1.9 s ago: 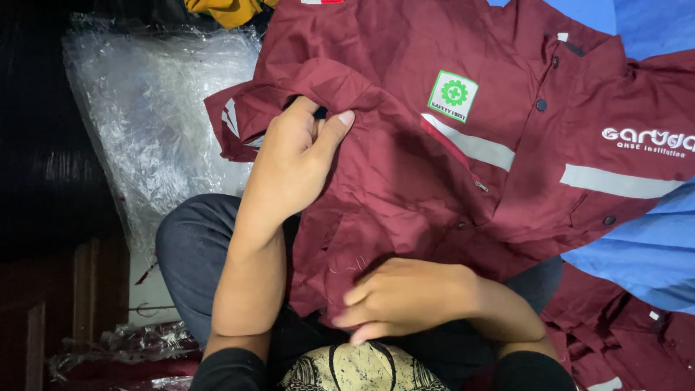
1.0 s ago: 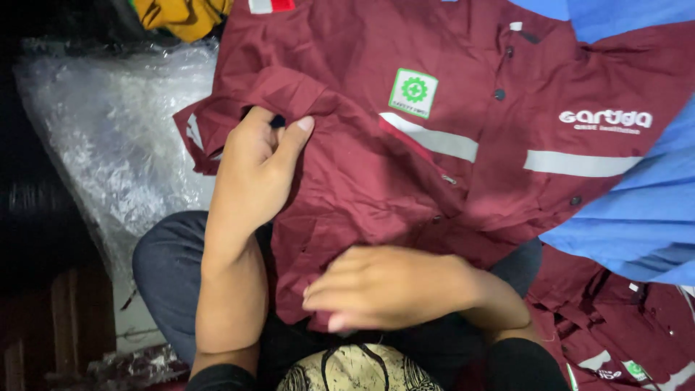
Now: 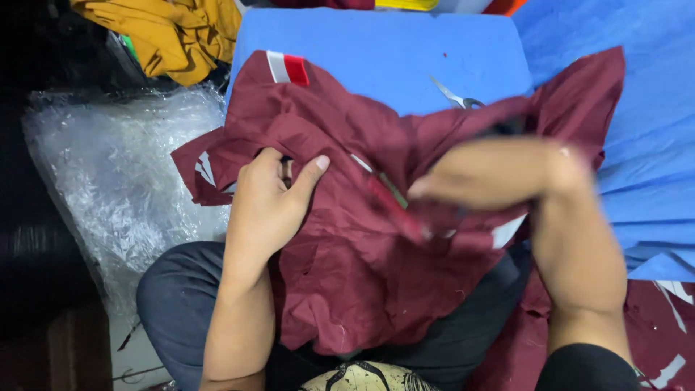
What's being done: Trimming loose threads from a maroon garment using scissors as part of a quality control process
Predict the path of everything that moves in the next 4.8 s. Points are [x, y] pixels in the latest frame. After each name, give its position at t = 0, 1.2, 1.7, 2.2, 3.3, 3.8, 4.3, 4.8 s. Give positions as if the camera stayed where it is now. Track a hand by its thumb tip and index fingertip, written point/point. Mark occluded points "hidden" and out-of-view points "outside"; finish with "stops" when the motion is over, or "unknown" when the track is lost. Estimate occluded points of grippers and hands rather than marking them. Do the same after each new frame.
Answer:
maroon work shirt: [380, 212] [379, 220] [400, 176] [401, 142] [396, 130] [398, 130] [398, 131] [391, 126]
small black-handled scissors: [458, 100] [471, 188] [521, 85] hidden [430, 159] [437, 161] [430, 161] [409, 148]
left hand: [324, 160]/[290, 185] [325, 161]/[285, 192] [326, 157]/[299, 184] [325, 172]/[303, 193] [438, 297]/[421, 201] [300, 200]/[339, 165] [312, 178]/[327, 177] [306, 171]/[322, 173]
right hand: [412, 192]/[448, 210] [447, 239]/[464, 190] [516, 88]/[517, 93] [430, 34]/[446, 33] [403, 150]/[427, 164] [411, 155]/[434, 162] [411, 153]/[432, 157] [413, 161]/[406, 145]

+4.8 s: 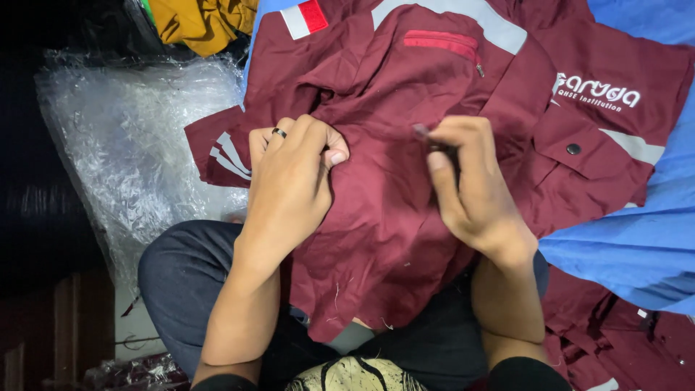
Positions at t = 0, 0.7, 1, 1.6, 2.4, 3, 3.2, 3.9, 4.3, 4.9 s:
small black-handled scissors: [437, 141] [438, 167] [435, 169] [413, 166] [398, 177] [419, 164] [418, 164] [431, 156] [429, 152] [393, 154]
left hand: [320, 156]/[337, 161] [328, 139]/[337, 155] [353, 164]/[357, 159] [331, 145]/[341, 159] [331, 145]/[341, 165] [245, 121]/[253, 127] [217, 120]/[207, 143] [359, 199]/[366, 171] [268, 142]/[278, 149] [299, 157]/[312, 161]
right hand: [439, 157]/[433, 137] [460, 188]/[463, 164] [453, 192]/[468, 173] [436, 188]/[447, 165] [417, 201]/[436, 185] [439, 185]/[452, 173] [437, 184]/[448, 173] [452, 177]/[455, 168] [445, 173]/[452, 155] [411, 178]/[424, 164]

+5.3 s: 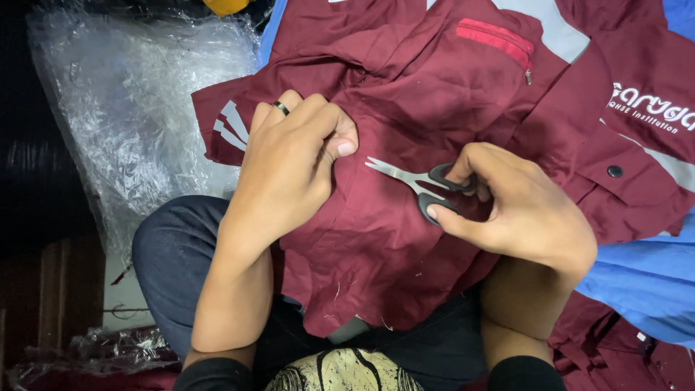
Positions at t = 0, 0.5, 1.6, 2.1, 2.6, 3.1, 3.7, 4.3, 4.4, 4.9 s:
small black-handled scissors: [416, 180] [407, 178] [415, 186] [414, 186] [414, 184] [406, 188] [400, 183] [422, 196] [432, 184] [436, 164]
left hand: [334, 137]/[343, 153] [337, 130]/[343, 150] [334, 131]/[342, 149] [247, 96]/[265, 105] [327, 145]/[361, 142] [324, 140]/[346, 157] [328, 138]/[346, 154] [229, 114]/[230, 119] [236, 105]/[215, 154] [329, 178]/[338, 201]
right hand: [436, 214]/[461, 192] [425, 214]/[455, 197] [432, 215]/[458, 206] [434, 220]/[459, 207] [433, 217]/[461, 204] [425, 221]/[455, 207] [420, 217]/[451, 204] [442, 225]/[461, 208] [451, 215]/[469, 202] [453, 196]/[472, 182]

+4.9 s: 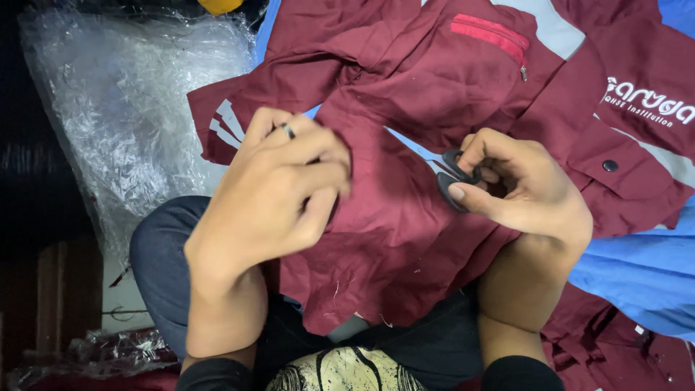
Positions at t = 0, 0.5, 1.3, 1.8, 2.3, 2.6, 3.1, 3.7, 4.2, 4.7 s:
small black-handled scissors: [434, 161] [426, 164] [412, 180] [430, 171] [433, 162] [445, 136] [435, 145] [435, 142] [427, 168] [429, 175]
left hand: [329, 176]/[338, 199] [316, 163]/[332, 192] [323, 143]/[346, 152] [320, 242]/[332, 275] [350, 186]/[382, 165] [380, 277]/[361, 289] [353, 187]/[360, 183] [333, 185]/[354, 189] [353, 158]/[311, 136] [360, 175]/[331, 184]
right hand: [452, 193]/[471, 178] [448, 194]/[471, 181] [433, 210]/[455, 198] [454, 204]/[476, 185] [456, 196]/[476, 176] [459, 170]/[484, 156] [454, 178]/[476, 163] [453, 174]/[476, 160] [450, 199]/[464, 173] [453, 216]/[467, 172]

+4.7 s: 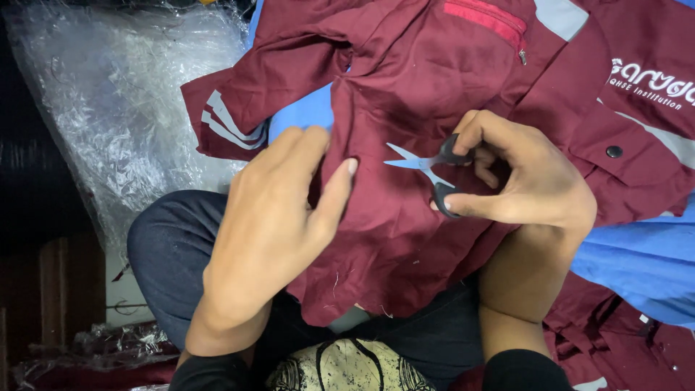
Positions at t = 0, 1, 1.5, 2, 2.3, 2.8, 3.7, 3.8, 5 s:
maroon work shirt: [445, 93] [448, 96] [444, 96] [444, 96] [444, 95] [443, 95] [461, 103] stops
small black-handled scissors: [425, 164] [452, 175] [437, 176] [433, 169] [431, 168] [429, 166] [443, 178] [447, 177] [444, 183]
left hand: [349, 164]/[320, 175] [365, 132]/[335, 45] [300, 79]/[306, 78] [350, 110]/[325, 69] [343, 94]/[350, 91] [250, 63]/[256, 124] [384, 183]/[392, 142] [383, 178]/[393, 143] [362, 162]/[390, 156]
right hand: [450, 205]/[463, 160] [467, 203]/[494, 180] [456, 204]/[479, 183] [455, 202]/[477, 179] [452, 201]/[477, 180] [449, 199]/[475, 176] [469, 214]/[484, 192] [474, 213]/[487, 184] [473, 205]/[488, 183]

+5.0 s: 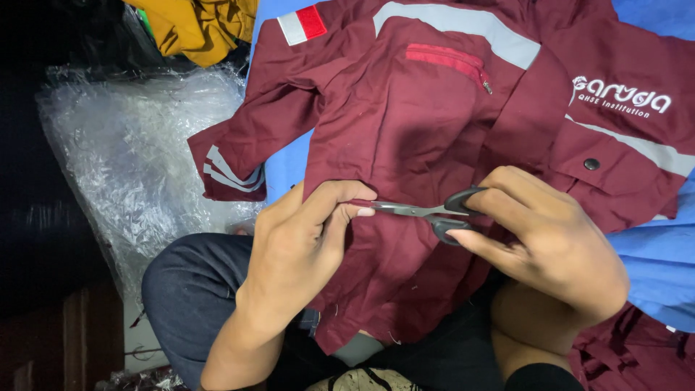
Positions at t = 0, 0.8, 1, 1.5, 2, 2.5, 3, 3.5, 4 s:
left hand: [345, 201]/[368, 194] [346, 205]/[365, 194] [347, 205]/[367, 196] [353, 220]/[353, 168] [358, 211]/[359, 183] [343, 198]/[357, 199] [348, 202]/[356, 200] stops

